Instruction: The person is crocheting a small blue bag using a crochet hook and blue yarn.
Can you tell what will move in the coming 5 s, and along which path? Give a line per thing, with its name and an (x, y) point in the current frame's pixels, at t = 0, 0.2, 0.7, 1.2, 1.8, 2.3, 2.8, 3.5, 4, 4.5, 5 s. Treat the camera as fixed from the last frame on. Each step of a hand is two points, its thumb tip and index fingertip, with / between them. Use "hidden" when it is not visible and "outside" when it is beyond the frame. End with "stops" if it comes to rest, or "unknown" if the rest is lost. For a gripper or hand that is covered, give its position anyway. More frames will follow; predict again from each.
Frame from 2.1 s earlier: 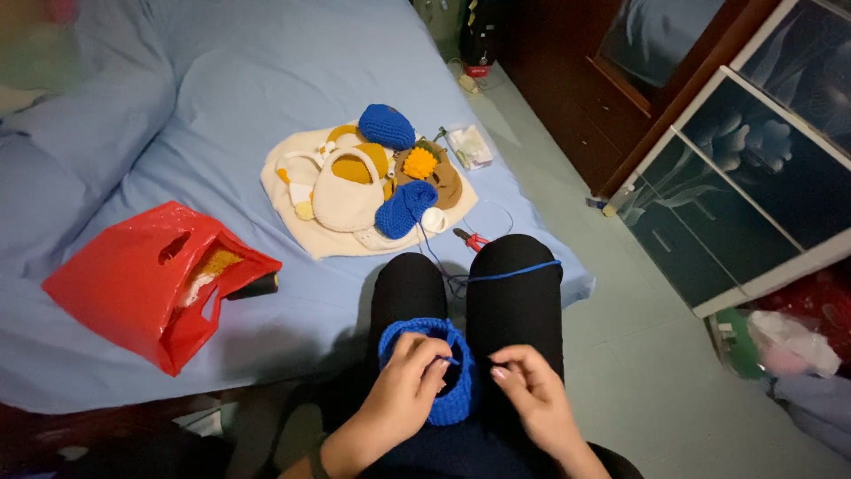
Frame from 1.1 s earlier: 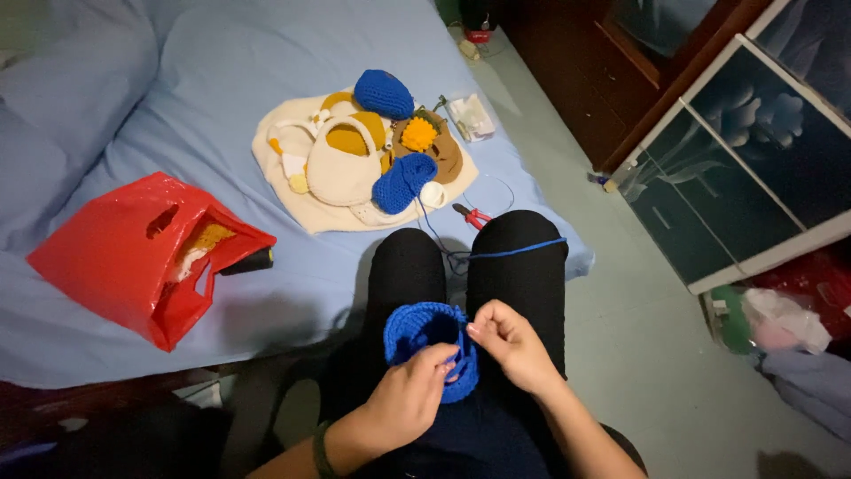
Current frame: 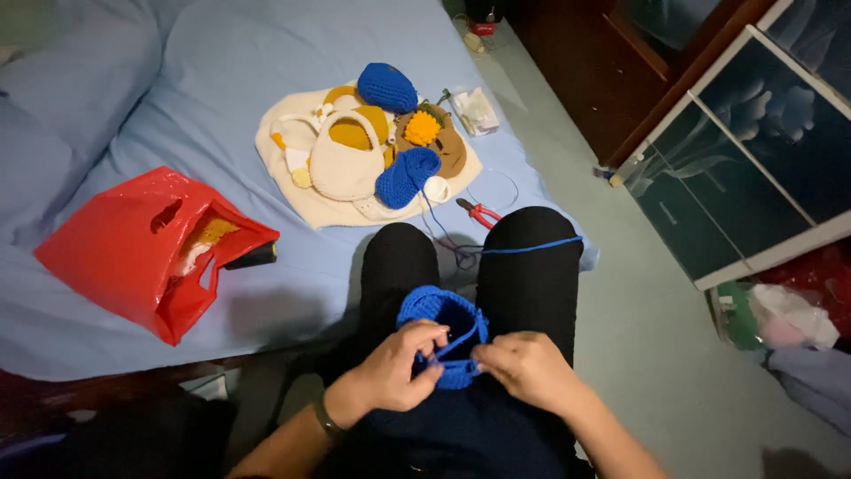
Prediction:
left hand: (435, 364)/(443, 334) (425, 367)/(460, 345) (431, 336)/(449, 331) (443, 350)/(443, 347) (450, 339)/(453, 346) (449, 335)/(448, 334) (441, 332)/(444, 333) (445, 339)/(444, 336) (452, 358)/(446, 356) (445, 350)/(439, 343) (454, 343)/(448, 345)
right hand: (477, 363)/(475, 357) (478, 346)/(477, 342) (479, 344)/(478, 335) (482, 361)/(489, 358) (483, 336)/(492, 340) (477, 316)/(482, 323) (487, 314)/(490, 329) (478, 323)/(484, 325) (471, 325)/(475, 327) (483, 360)/(479, 359) (487, 366)/(477, 352)

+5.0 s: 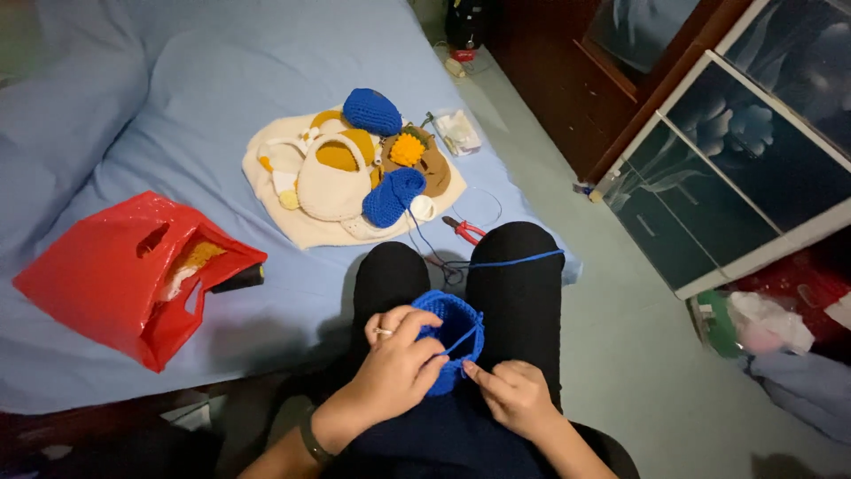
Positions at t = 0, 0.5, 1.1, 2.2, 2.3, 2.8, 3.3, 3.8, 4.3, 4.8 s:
left hand: (443, 356)/(438, 358) (433, 347)/(460, 333) (451, 344)/(464, 349) (458, 334)/(449, 341) (458, 335)/(447, 340) (450, 332)/(441, 343) (448, 339)/(446, 345) (452, 346)/(451, 345) stops
right hand: (476, 378)/(466, 365) (577, 349)/(589, 345) (532, 388)/(519, 387) (483, 375)/(482, 382) (478, 364)/(474, 358) (465, 362)/(458, 342) (466, 366)/(461, 341) (473, 366)/(463, 344) stops

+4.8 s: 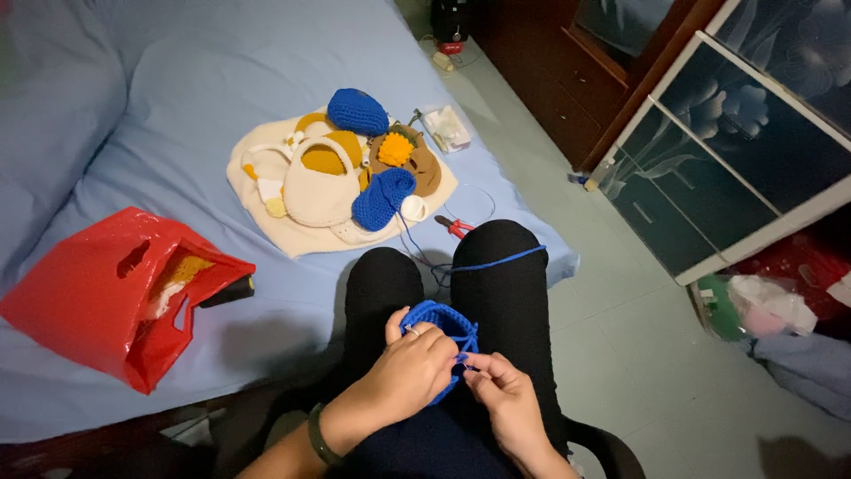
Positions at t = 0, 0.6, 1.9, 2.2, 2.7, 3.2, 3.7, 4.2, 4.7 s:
right hand: (469, 373)/(459, 360) (468, 371)/(457, 360) (497, 320)/(487, 330) (574, 329)/(568, 336) (681, 357)/(667, 358) (666, 374)/(654, 377) (669, 374)/(659, 375) (552, 370)/(556, 337) (451, 371)/(456, 368)

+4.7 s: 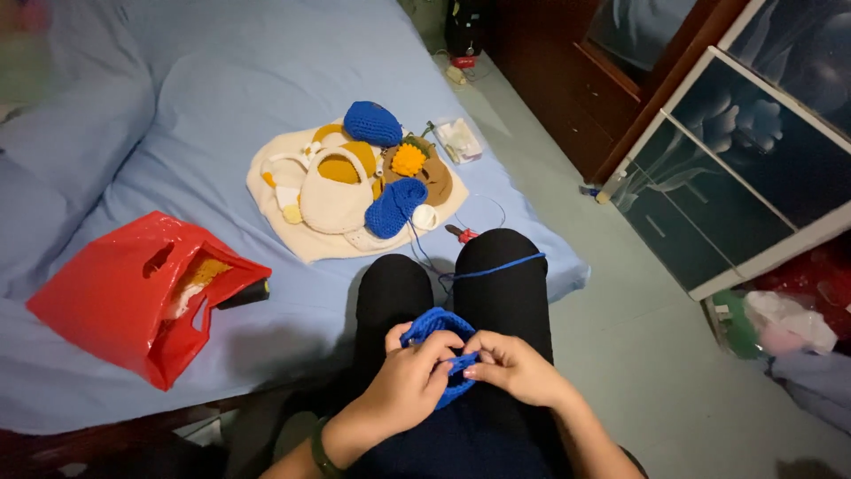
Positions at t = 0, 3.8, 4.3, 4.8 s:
small blue crocheted bag: (441, 353) (472, 433) (426, 377) (423, 370)
left hand: (445, 362)/(460, 349) (474, 456)/(482, 468) (449, 359)/(457, 363) (426, 370)/(438, 375)
right hand: (463, 371)/(468, 368) (687, 458)/(672, 405) (459, 362)/(459, 355) (449, 360)/(453, 360)

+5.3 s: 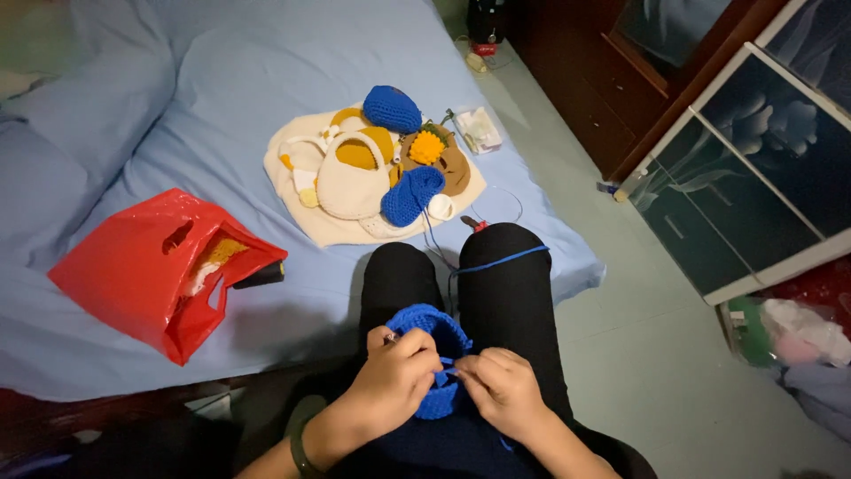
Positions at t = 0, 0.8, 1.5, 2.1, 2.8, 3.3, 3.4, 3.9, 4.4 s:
small blue crocheted bag: (429, 359) (428, 353) (426, 360) (428, 364) (430, 348) (432, 348) (435, 348) (439, 342) (441, 339)
left hand: (430, 366)/(437, 375) (429, 374)/(436, 366) (436, 357)/(452, 337) (420, 372)/(428, 372) (443, 361)/(437, 365) (435, 359)/(437, 372) (433, 350)/(436, 366) (436, 355)/(441, 365) (437, 367)/(451, 355)
right hand: (457, 371)/(458, 368) (443, 379)/(446, 374) (455, 385)/(449, 378) (461, 365)/(465, 374) (467, 348)/(463, 354) (452, 356)/(456, 369) (458, 354)/(457, 370) (441, 369)/(449, 380) (457, 368)/(451, 377)

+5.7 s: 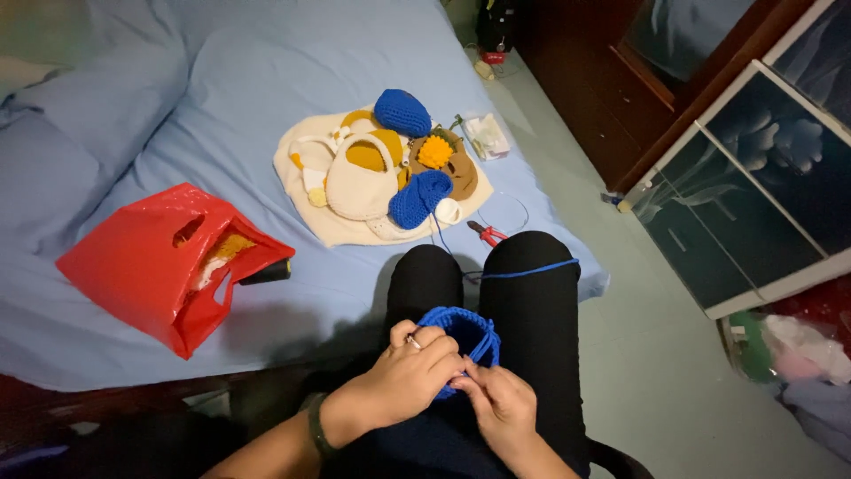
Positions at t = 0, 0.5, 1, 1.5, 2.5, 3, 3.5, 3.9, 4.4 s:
left hand: (460, 368)/(448, 376) (450, 377)/(464, 377) (448, 368)/(449, 377) (456, 364)/(462, 375) (453, 355)/(456, 360) (450, 354)/(451, 358) (450, 359)/(453, 359) (455, 362)/(456, 360) (448, 357)/(451, 359)
right hand: (456, 382)/(463, 372) (466, 382)/(471, 383) (465, 379)/(469, 387) (468, 374)/(466, 379) (484, 384)/(474, 381) (468, 379)/(462, 353) (469, 383)/(461, 354) stops

